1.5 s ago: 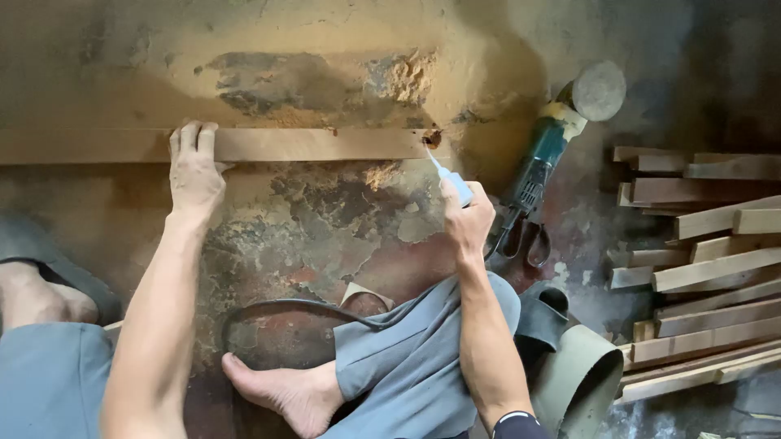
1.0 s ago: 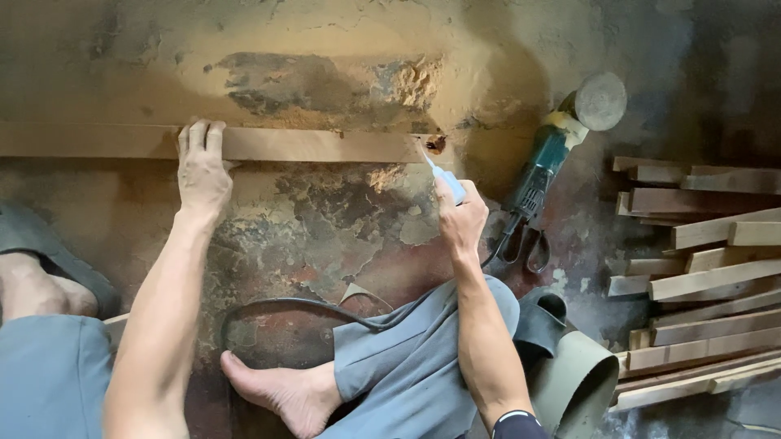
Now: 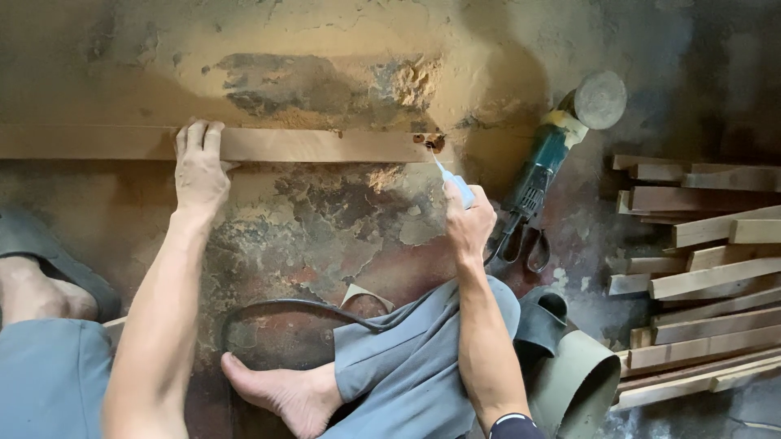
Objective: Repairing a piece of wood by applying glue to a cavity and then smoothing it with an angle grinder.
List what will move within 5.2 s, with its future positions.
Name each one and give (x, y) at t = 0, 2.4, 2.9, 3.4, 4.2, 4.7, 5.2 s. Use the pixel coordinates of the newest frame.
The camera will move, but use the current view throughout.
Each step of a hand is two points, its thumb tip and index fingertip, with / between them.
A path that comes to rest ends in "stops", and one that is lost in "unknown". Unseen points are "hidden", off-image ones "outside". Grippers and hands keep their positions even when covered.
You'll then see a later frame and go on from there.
long wooden plank: (225, 145) (206, 133) stops
small white glue bottle: (458, 188) (451, 177) (450, 177) (451, 178) (474, 180) (488, 181) (504, 184)
right hand: (451, 183)/(457, 192) (445, 172)/(450, 182) (445, 172)/(449, 181) (446, 173)/(450, 183) (474, 178)/(470, 184) (491, 177)/(482, 187) (512, 180)/(498, 187)

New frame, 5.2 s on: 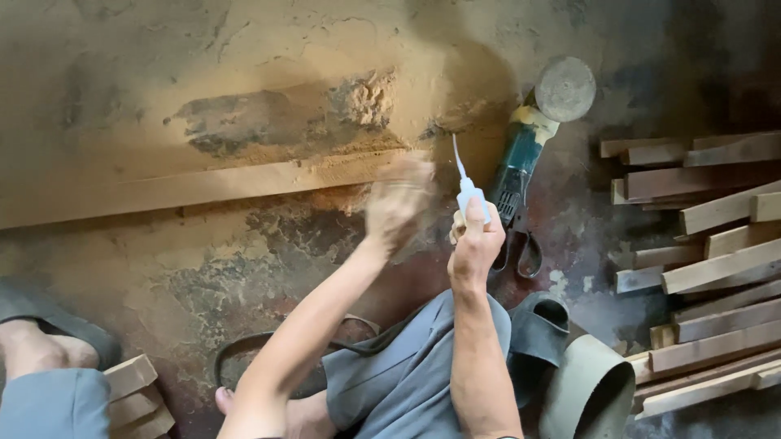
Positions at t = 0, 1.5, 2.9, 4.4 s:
long wooden plank: (195, 188) (195, 188) (175, 189) (160, 205)
small white glue bottle: (472, 202) (481, 202) (586, 218) (586, 218)
teal angle grinder: (522, 154) (522, 154) (524, 152) (403, 412)
left hand: (412, 190)/(420, 161) (436, 246)/(447, 229) (224, 211)/(192, 180) (214, 214)/(192, 184)
right hand: (477, 200)/(465, 207) (481, 202)/(477, 200) (505, 182)/(543, 187) (432, 402)/(412, 333)

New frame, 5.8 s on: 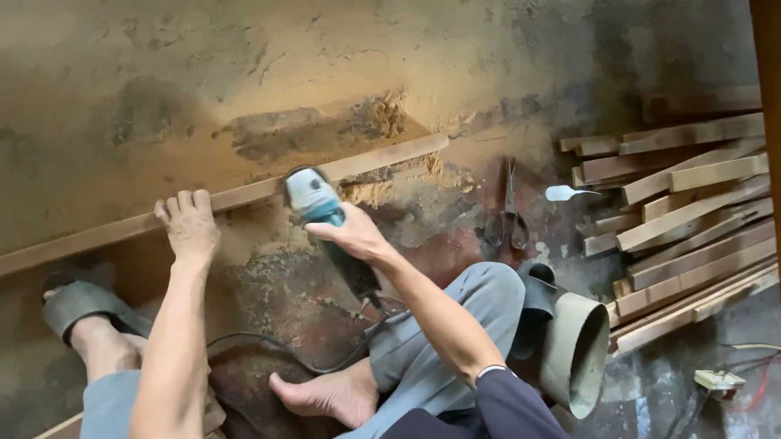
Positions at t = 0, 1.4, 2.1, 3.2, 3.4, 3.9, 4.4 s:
long wooden plank: (232, 199) (229, 200) (230, 200) (229, 202) (220, 195) (219, 185) (208, 190)
teal angle grinder: (333, 229) (408, 200) (453, 186) (465, 189) (442, 202) (337, 203) (421, 179)
left hand: (202, 216)/(203, 201) (210, 225)/(193, 200) (205, 221)/(191, 202) (199, 219)/(195, 201) (211, 214)/(190, 184) (210, 210)/(189, 170) (211, 210)/(192, 173)
right hand: (312, 231)/(319, 224) (395, 189)/(396, 195) (448, 170)/(442, 179) (472, 166)/(460, 173) (438, 193)/(434, 191) (321, 197)/(327, 193) (416, 159)/(415, 173)

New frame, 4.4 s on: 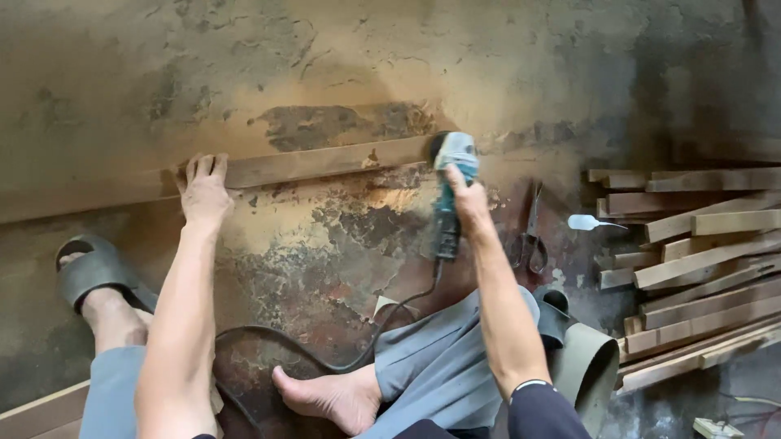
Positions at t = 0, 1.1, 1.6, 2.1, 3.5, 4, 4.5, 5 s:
long wooden plank: (242, 173) (248, 180) (257, 192) (256, 199) (253, 214) stops
teal angle grinder: (451, 189) (437, 197) (434, 198) (401, 213) (422, 215) (450, 204) (425, 212) (464, 196)
left hand: (237, 194)/(225, 155) (242, 197)/(226, 164) (254, 214)/(233, 179) (237, 223)/(230, 189) (429, 188)/(422, 197) (461, 177)/(449, 189) (435, 184)/(429, 193) (477, 169)/(463, 184)
right hand: (450, 169)/(445, 182) (429, 175)/(426, 186) (422, 182)/(421, 190) (392, 198)/(395, 200) (420, 223)/(423, 215) (447, 213)/(448, 209) (431, 212)/(432, 212) (466, 194)/(461, 196)

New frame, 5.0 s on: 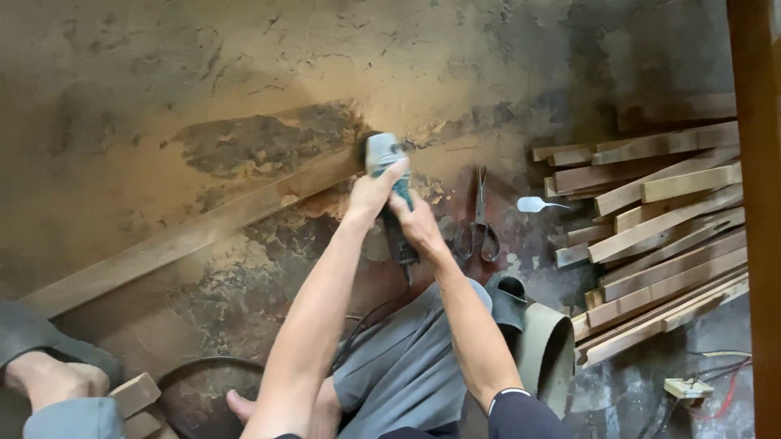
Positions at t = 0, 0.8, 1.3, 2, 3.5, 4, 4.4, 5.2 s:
teal angle grinder: (394, 195) (326, 224) (377, 208) (336, 221) (347, 217) (393, 196) (331, 220) (361, 221)
left hand: (401, 167)/(396, 182) (318, 198)/(326, 204) (381, 181)/(376, 194) (331, 195)/(337, 203) (346, 193)/(347, 202) (397, 170)/(385, 187) (309, 193)/(264, 188) (355, 161)/(348, 155)
right hand: (392, 194)/(392, 195) (322, 231)/(336, 228) (368, 211)/(371, 213) (327, 226)/(338, 225) (336, 223)/(345, 222) (385, 199)/(386, 202) (323, 223)/(335, 220) (354, 220)/(360, 214)

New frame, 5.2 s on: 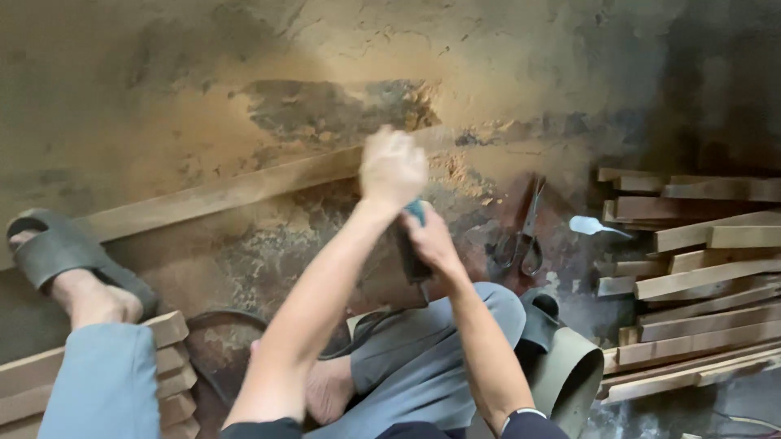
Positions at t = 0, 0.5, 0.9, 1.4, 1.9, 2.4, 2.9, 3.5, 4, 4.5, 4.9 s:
teal angle grinder: (410, 212) (403, 207) (433, 190) (459, 187) (457, 184) (463, 182) (460, 181) (454, 191) (449, 179) (450, 180) (416, 185)
left hand: (418, 150)/(410, 142) (404, 147)/(402, 141) (439, 133)/(438, 131) (475, 123)/(471, 129) (470, 124)/(467, 127) (477, 122)/(475, 125) (473, 122)/(470, 123) (462, 128)/(461, 129) (465, 117)/(461, 117) (464, 119)/(462, 120) (415, 123)/(415, 122)
right hand: (404, 210)/(409, 205) (398, 212)/(404, 207) (424, 198)/(428, 201) (453, 183)/(452, 189) (451, 183)/(450, 192) (455, 180)/(454, 188) (453, 181)/(451, 188) (445, 196)/(450, 190) (445, 189)/(448, 178) (445, 190)/(447, 181) (413, 199)/(418, 189)

